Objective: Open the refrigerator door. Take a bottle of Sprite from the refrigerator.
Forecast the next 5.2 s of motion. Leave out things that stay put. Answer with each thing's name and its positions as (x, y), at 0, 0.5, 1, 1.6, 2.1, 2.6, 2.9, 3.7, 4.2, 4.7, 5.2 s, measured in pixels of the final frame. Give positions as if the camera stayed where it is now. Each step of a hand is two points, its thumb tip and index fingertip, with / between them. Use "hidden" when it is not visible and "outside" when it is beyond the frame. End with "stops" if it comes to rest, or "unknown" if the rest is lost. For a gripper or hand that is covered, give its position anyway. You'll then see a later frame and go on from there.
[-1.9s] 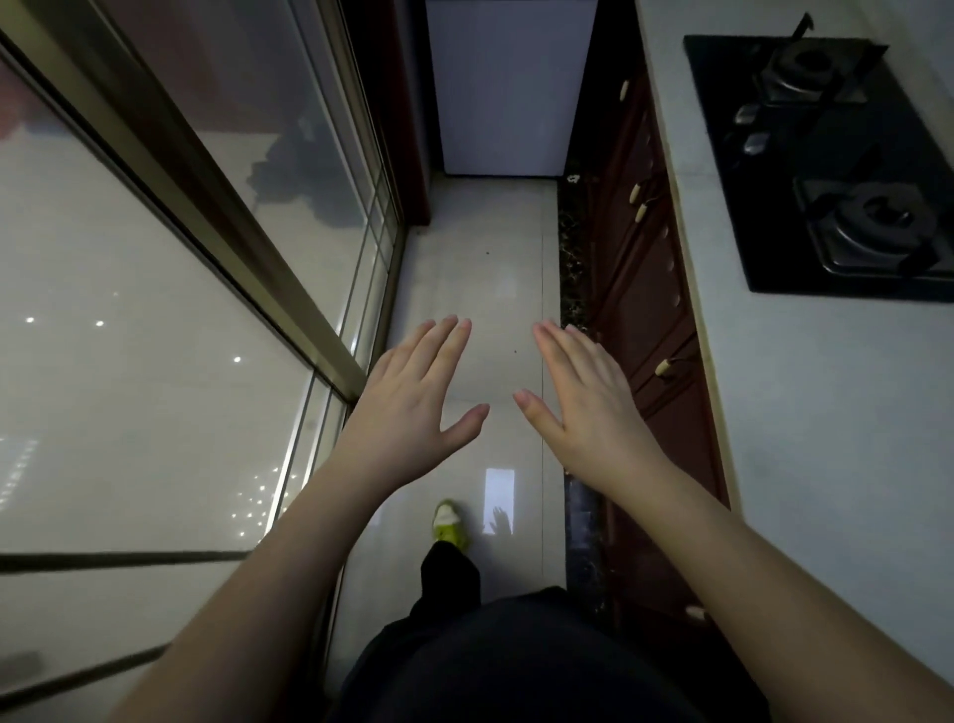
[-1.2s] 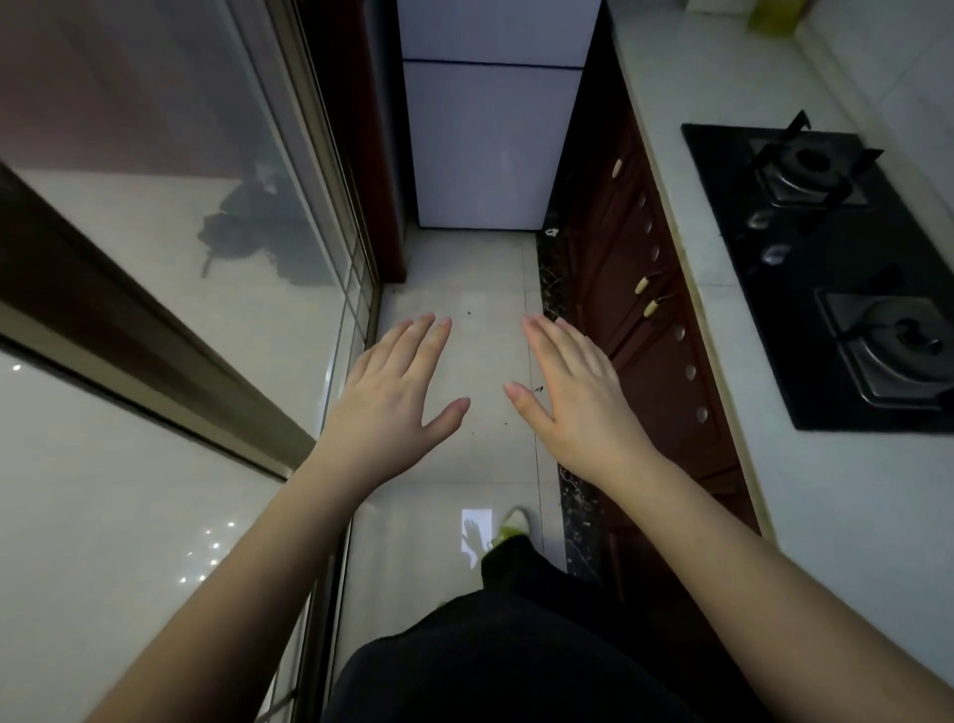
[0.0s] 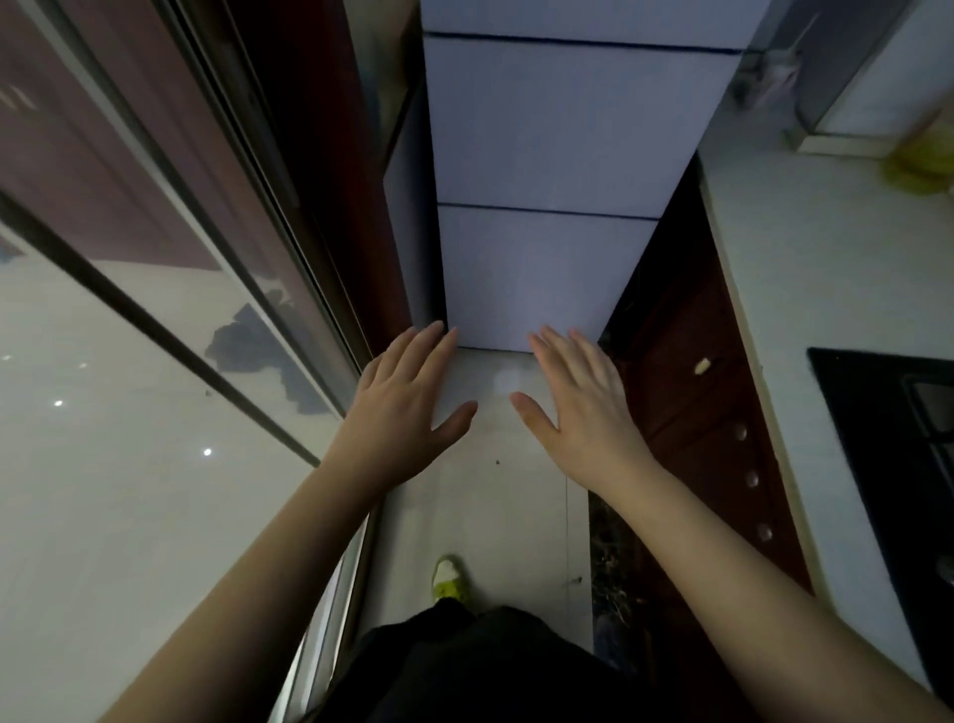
pale lavender upper refrigerator door: (589, 18) (589, 18) (589, 18) (589, 18) outside outside outside outside outside outside outside
left hand: (475, 401)/(451, 325) (453, 187)/(434, 130) (460, 21)/outside outside outside outside outside (617, 106)/(634, 37) (670, 138)/(691, 71) (606, 17)/outside outside
right hand: (515, 390)/(533, 329) (481, 188)/(499, 149) (490, 42)/(494, 5) outside outside (407, 12)/outside (454, 71)/(454, 45) (635, 147)/(642, 154) (725, 132)/(730, 158) (646, 8)/outside outside

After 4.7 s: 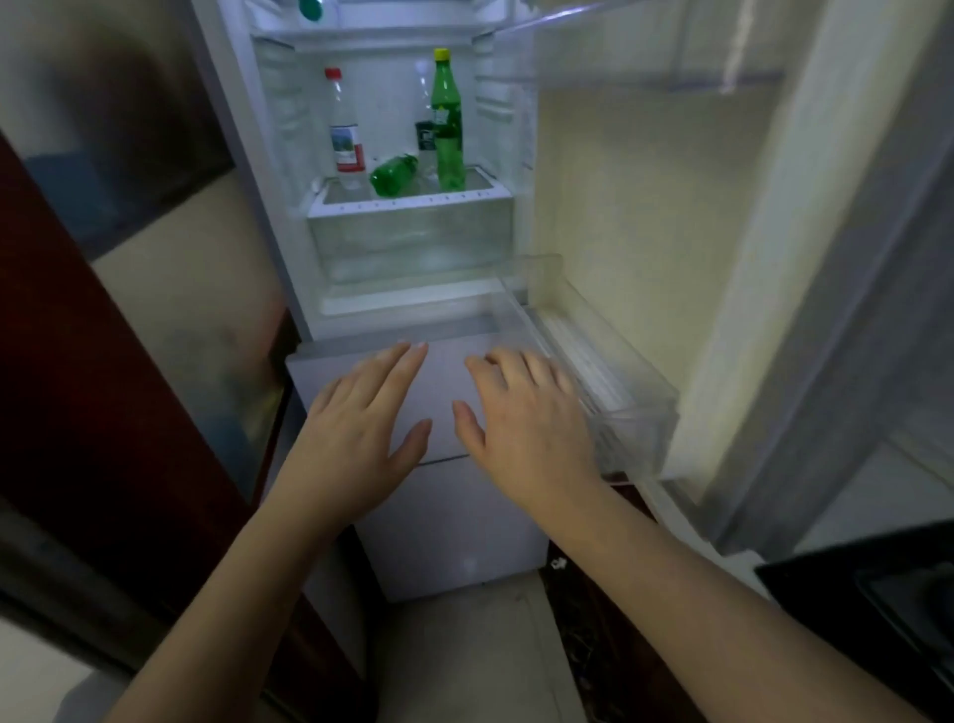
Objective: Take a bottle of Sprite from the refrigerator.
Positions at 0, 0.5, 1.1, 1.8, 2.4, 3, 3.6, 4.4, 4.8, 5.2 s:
green Sprite bottle: (395, 174) (395, 174) (395, 174) (395, 174) (399, 181) (395, 176) (387, 172) (356, 202) (388, 257) (456, 286)
yellow bottle cap: hidden hidden hidden hidden hidden (401, 139) (386, 100) (343, 95) (391, 132) (467, 121)
left hand: (427, 421)/(415, 347) (351, 307)/(336, 253) (384, 211)/(374, 172) (404, 161)/(397, 133) (415, 164)/(398, 169) (417, 166)/(404, 171) (404, 171)/(392, 159) (383, 203)/(356, 176) (420, 264)/(392, 225) (491, 301)/(470, 251)
right hand: (464, 400)/(481, 365) (391, 280)/(407, 243) (404, 196)/(416, 169) (410, 182)/(416, 153) (427, 175)/(428, 147) (417, 170)/(418, 143) (417, 167)/(423, 138) (405, 187)/(402, 141) (454, 264)/(454, 211) (542, 308)/(548, 238)

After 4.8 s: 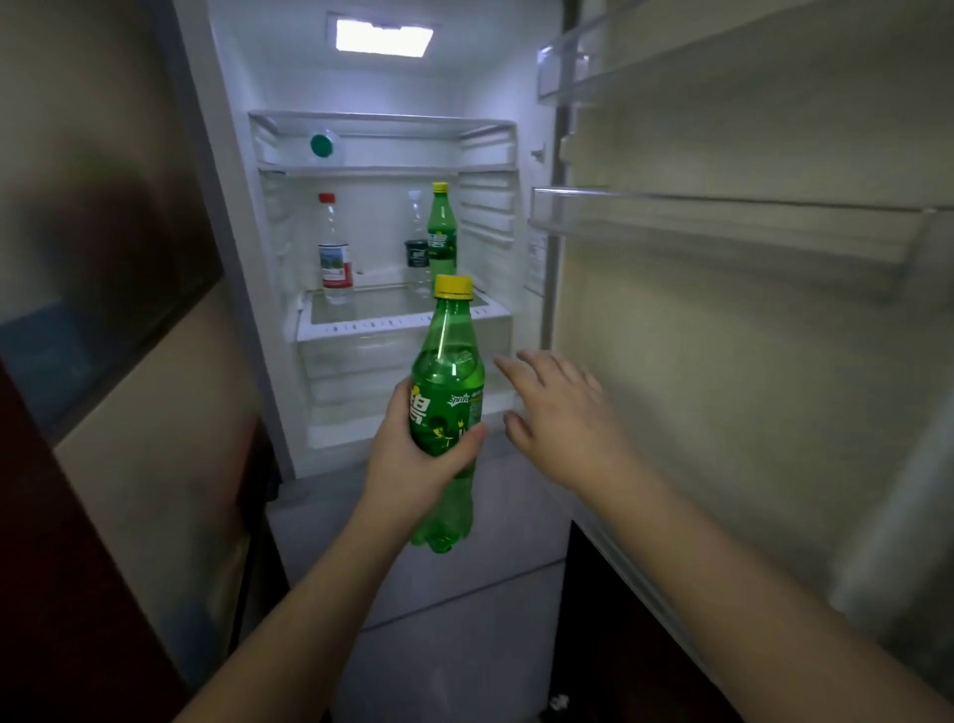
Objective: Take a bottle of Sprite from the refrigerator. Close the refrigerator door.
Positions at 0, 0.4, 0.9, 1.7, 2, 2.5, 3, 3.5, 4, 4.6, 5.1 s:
pale lavender upper refrigerator door: (760, 283) (760, 283) (760, 283) (769, 294) (693, 296) (571, 295) (445, 241) (418, 232) (434, 235) (412, 277) (412, 277)
green Sprite bottle: (446, 417) (594, 491) outside outside outside outside (226, 570) (260, 443) (292, 383) (314, 413) (516, 487)
yellow bottle cap: (453, 286) (583, 299) outside outside outside (418, 448) (202, 321) (240, 299) (265, 268) (304, 289) (530, 350)
left hand: (486, 426)/(448, 380) (623, 498)/(576, 430) outside/(922, 570) outside outside/(905, 656) outside/(466, 656) (310, 558)/(267, 481) (305, 444)/(272, 403) (325, 391)/(294, 358) (358, 428)/(323, 382) (550, 517)/(521, 448)
right hand: (509, 415)/(504, 357) (655, 488)/(649, 406) outside outside (891, 710)/(875, 597) (517, 659)/(490, 555) (324, 540)/(305, 455) (356, 401)/(361, 341) (350, 390)/(353, 335) (383, 408)/(393, 362) (586, 498)/(599, 446)

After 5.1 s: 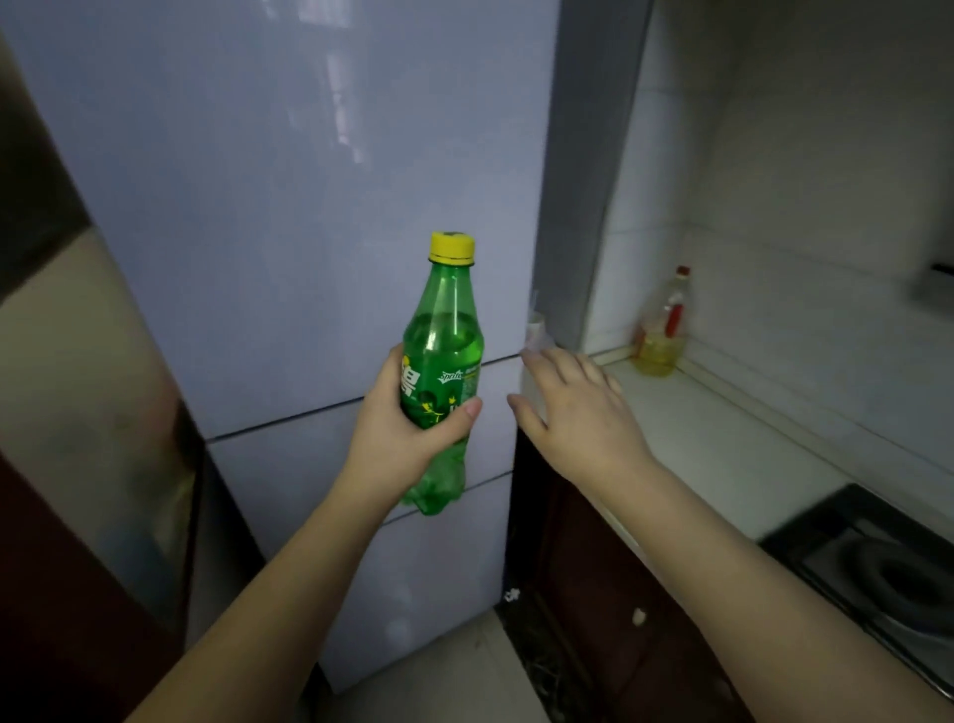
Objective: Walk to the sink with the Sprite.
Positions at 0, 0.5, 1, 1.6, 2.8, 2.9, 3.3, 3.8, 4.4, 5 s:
green Sprite bottle: (440, 376) (851, 448) outside hidden hidden hidden hidden hidden hidden hidden
yellow bottle cap: (452, 247) (911, 290) outside hidden hidden hidden hidden hidden hidden hidden
left hand: (477, 406)/(449, 346) (917, 492)/(858, 411) outside unknown
right hand: (513, 393)/(528, 349) (944, 506)/(937, 445) outside unknown

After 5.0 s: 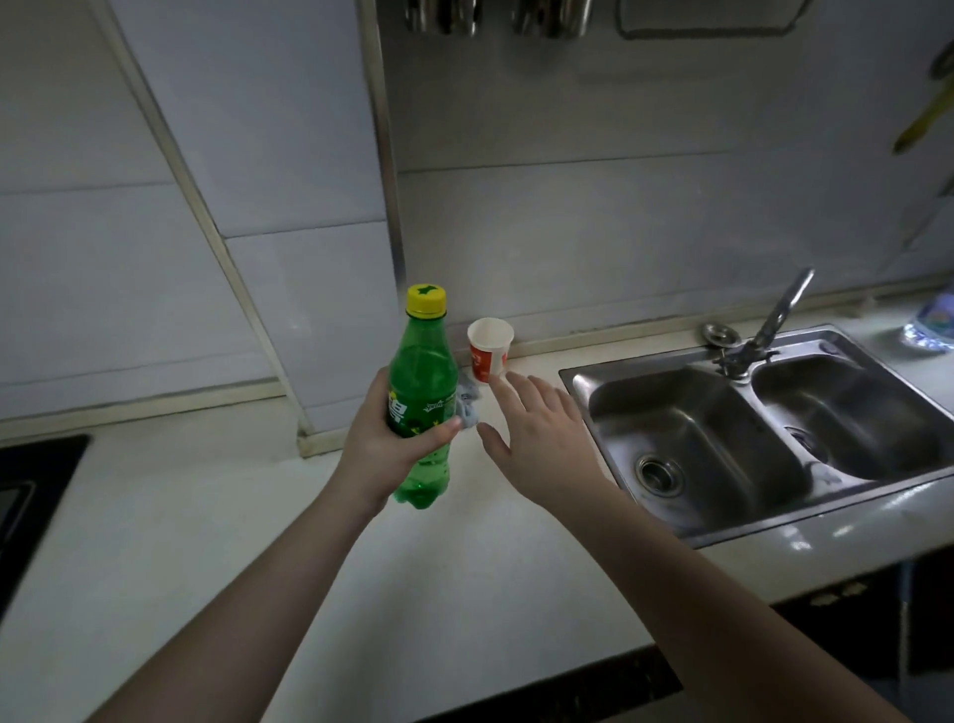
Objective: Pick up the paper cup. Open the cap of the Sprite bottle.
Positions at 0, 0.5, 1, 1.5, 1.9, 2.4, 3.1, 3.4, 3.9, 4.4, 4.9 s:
green Sprite bottle: (422, 400) (442, 381) (452, 382) (443, 387) (422, 424) (376, 515) (466, 519) (484, 517) (479, 505) (475, 490) (482, 496)
yellow bottle cap: (426, 300) (442, 311) (444, 321) (431, 327) (411, 357) (377, 432) (477, 449) (531, 457) (532, 443) (535, 426) (545, 432)
red and white paper cup: (489, 347) (489, 347) (489, 347) (492, 354) (484, 395) (494, 472) (546, 489) stops
left hand: (467, 427)/(429, 369) (474, 404)/(443, 358) (483, 398)/(447, 362) (473, 405)/(442, 367) (454, 442)/(419, 399) (412, 541)/(381, 483) (494, 549)/(466, 492) (505, 545)/(489, 491) (506, 533)/(490, 474) (496, 519)/(489, 458) (500, 527)/(492, 464)
right hand: (483, 422)/(495, 374) (494, 392)/(501, 355) (507, 357)/(502, 338) (510, 358)/(511, 352) (501, 406)/(503, 404) (502, 496)/(512, 492) (554, 483)/(547, 478) (503, 438)/(536, 451) (504, 432)/(555, 453) (517, 430)/(553, 441) (521, 438)/(558, 445)

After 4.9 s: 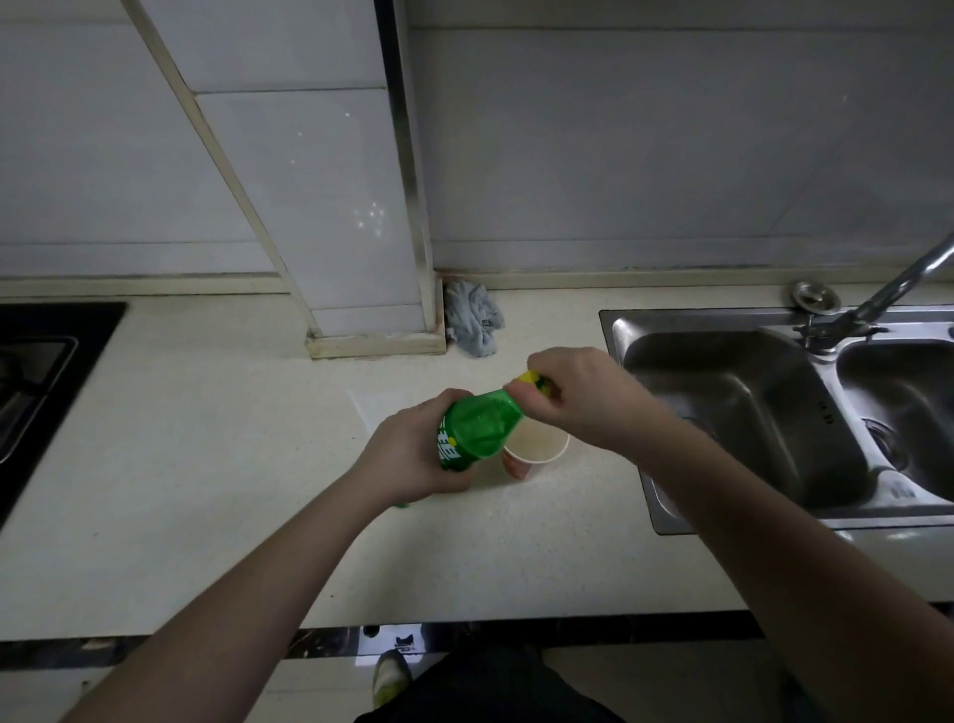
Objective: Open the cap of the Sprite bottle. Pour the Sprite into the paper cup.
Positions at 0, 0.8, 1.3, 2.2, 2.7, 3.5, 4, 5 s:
green Sprite bottle: (459, 437) (443, 447) (439, 448) (432, 461) stops
yellow bottle cap: (532, 383) (505, 388) (511, 374) (566, 405) (570, 410) stops
left hand: (472, 473)/(477, 405) (463, 484)/(469, 419) (462, 485)/(462, 417) (437, 497)/(446, 435) (433, 497)/(442, 435) (429, 495)/(438, 430) stops
right hand: (502, 385)/(546, 400) (492, 363)/(542, 414) (503, 385)/(493, 364) (562, 415)/(555, 395) (570, 414)/(566, 397) stops

